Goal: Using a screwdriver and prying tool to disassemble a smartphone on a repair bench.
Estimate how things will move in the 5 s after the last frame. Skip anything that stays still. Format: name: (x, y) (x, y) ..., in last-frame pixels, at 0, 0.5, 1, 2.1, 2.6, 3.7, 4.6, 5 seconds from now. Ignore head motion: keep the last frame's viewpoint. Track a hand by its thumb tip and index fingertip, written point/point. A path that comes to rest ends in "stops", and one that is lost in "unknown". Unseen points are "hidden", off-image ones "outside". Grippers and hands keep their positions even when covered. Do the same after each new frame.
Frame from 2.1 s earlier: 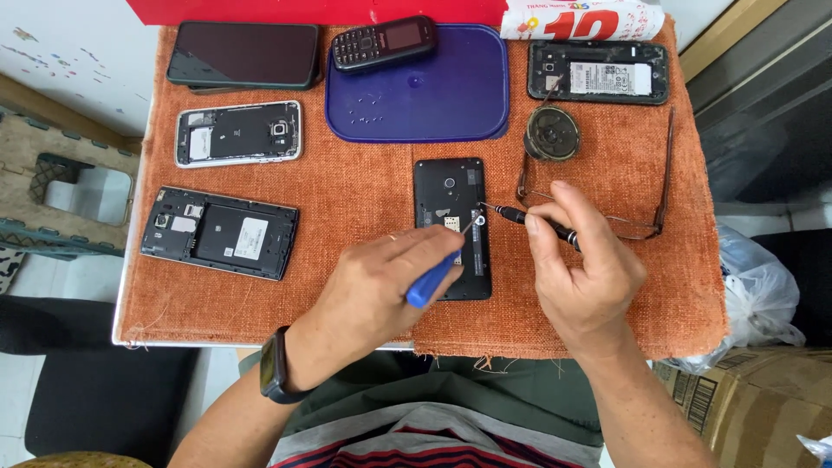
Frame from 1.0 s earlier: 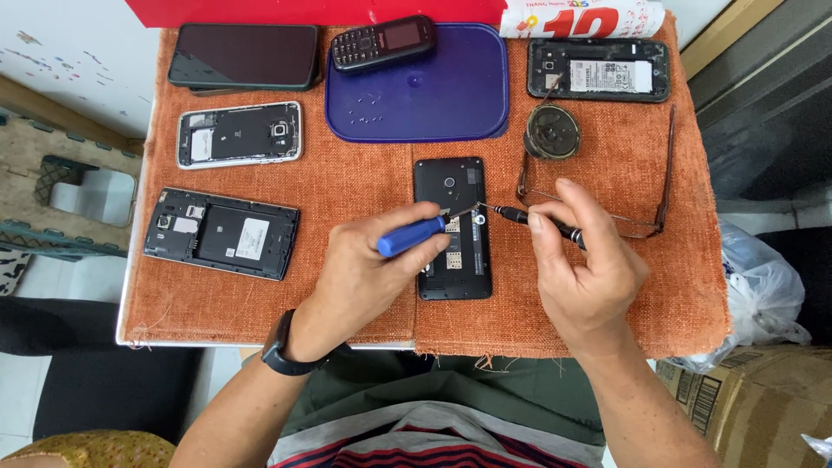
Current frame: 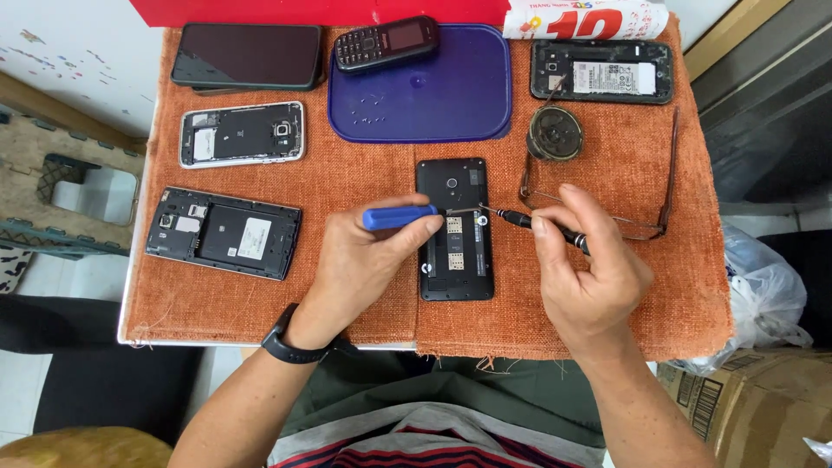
blue-handled screwdriver: (420, 213) (412, 210) (384, 208) (334, 283) (359, 233) (336, 233) stops
black precision screwdriver: (538, 225) (537, 224) (534, 224) (490, 167) (497, 172) hidden (496, 191) (499, 186)
small round speaker magnet: (555, 134) (555, 134) (555, 134) (555, 134) (555, 134) (606, 128) (628, 43) (489, 73)
left hand: (435, 228)/(431, 206) (428, 213)/(428, 204) (390, 206)/(394, 195) (345, 292)/(340, 263) (385, 294)/(375, 241) (624, 124)/(594, 139) (578, 37)/(556, 63) (464, 38)/(462, 66)
right hand: (541, 217)/(568, 189) (539, 213)/(567, 188) (538, 212)/(561, 187) (481, 168)/(454, 132) (477, 177)/(456, 144) (481, 213)/(471, 205) (492, 200)/(469, 169) (493, 195)/(473, 162)

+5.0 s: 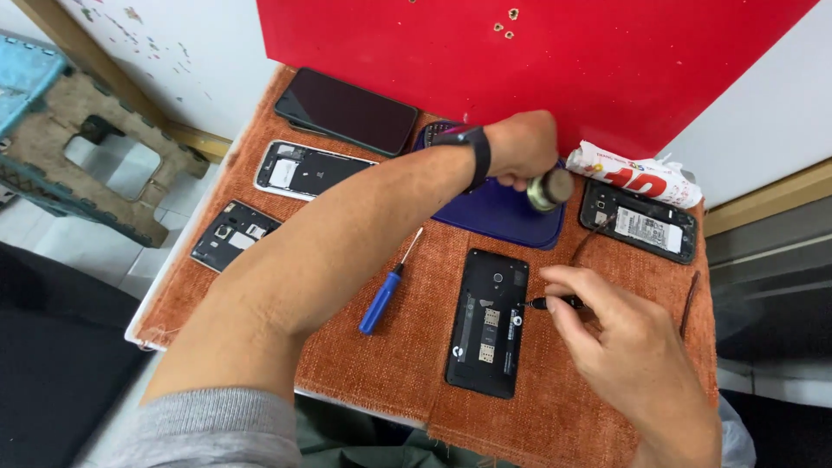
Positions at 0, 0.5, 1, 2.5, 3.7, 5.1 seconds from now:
blue-handled screwdriver: (391, 282) (391, 282) (391, 282) (383, 286) (399, 304) (416, 257)
black precision screwdriver: (563, 303) (562, 283) (558, 286) (555, 298) stops
left hand: (539, 158)/(534, 180) (525, 212)/(526, 217) outside (394, 318)/(398, 299) (400, 316)/(395, 295) (420, 279)/(421, 235)
right hand: (554, 308)/(544, 274) (549, 283)/(539, 270) (553, 278)/(535, 259) (545, 307)/(526, 252) (542, 300)/(529, 267) (548, 297)/(537, 271)

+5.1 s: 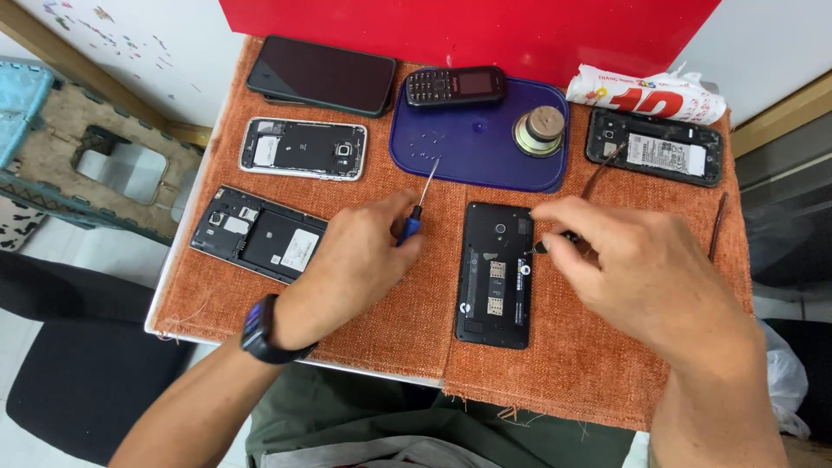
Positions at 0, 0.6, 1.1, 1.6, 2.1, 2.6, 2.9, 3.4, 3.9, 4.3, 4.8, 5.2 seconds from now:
blue-handled screwdriver: (415, 218) (388, 204) (393, 203) (490, 187) (498, 164) (488, 176) stops
left hand: (419, 240)/(417, 195) (396, 211)/(390, 176) (398, 204)/(403, 186) (489, 205)/(492, 175) (504, 190)/(498, 150) (398, 309)/(394, 293) (404, 309)/(400, 299) (416, 330)/(412, 315) (398, 312)/(395, 304) (405, 320)/(398, 313) stops
right hand: (553, 241)/(539, 215) (548, 240)/(538, 217) (550, 246)/(535, 215) (557, 267)/(544, 237) (559, 257)/(544, 231) (553, 255)/(528, 215) (565, 241)/(552, 197) (543, 229)/(527, 195) (552, 231)/(547, 197) (552, 247)/(535, 204) (559, 236)/(555, 215) (554, 236)/(540, 180)

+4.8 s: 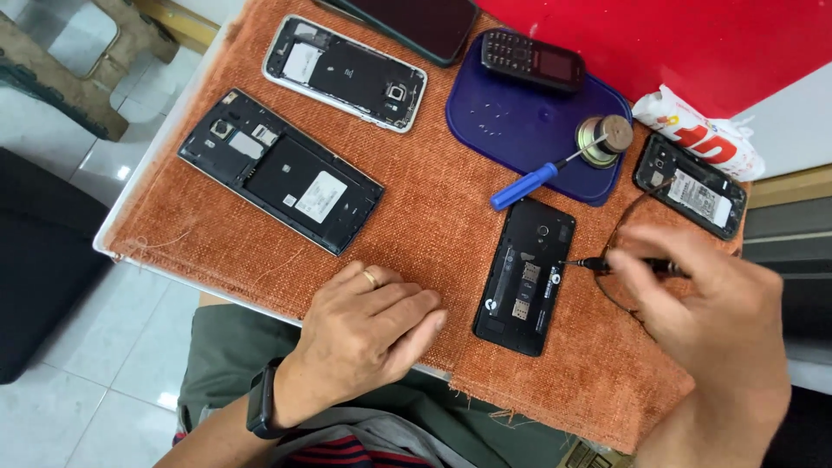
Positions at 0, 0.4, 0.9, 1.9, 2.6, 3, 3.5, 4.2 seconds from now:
left hand: (447, 312)/(437, 298) (448, 307)/(438, 297) (451, 307)/(440, 299) (492, 368)/(506, 332) (505, 366)/(508, 335) (502, 364)/(504, 332) (496, 365)/(494, 333) (505, 360)/(504, 330)
right hand: (619, 257)/(624, 235) (619, 257)/(632, 197) (617, 264)/(625, 209) (614, 254)/(621, 218) (617, 256)/(627, 208) (612, 259)/(618, 209) (618, 254)/(634, 199) (615, 242)/(622, 210)

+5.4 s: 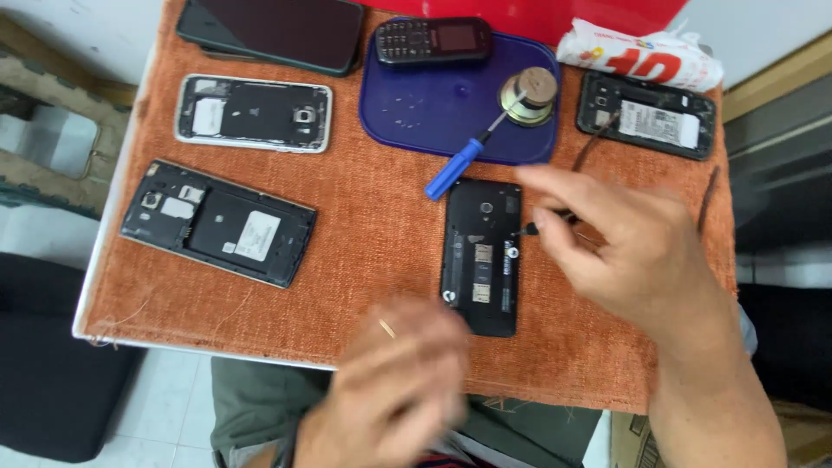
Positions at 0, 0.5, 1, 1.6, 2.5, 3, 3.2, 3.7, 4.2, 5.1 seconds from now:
right hand: (549, 202)/(530, 173) (553, 211)/(538, 162) (545, 211)/(530, 166) (538, 198)/(537, 171) (530, 201)/(523, 180) (533, 214)/(538, 167) (546, 224)/(530, 163) (548, 233)/(522, 174) (550, 213)/(539, 173) (546, 208)/(541, 175)

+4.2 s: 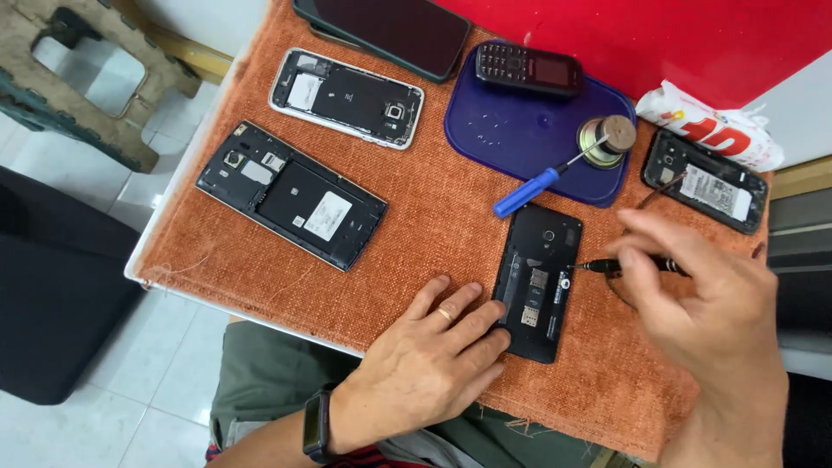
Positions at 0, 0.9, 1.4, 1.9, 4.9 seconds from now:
left hand: (511, 362)/(505, 335) (509, 367)/(511, 336) (514, 364)/(514, 335) (514, 367)/(518, 334) (512, 394)/(525, 341)
right hand: (627, 253)/(628, 214) (625, 248)/(629, 216) (621, 270)/(618, 220) (614, 252)/(630, 212) (628, 239)/(628, 220)

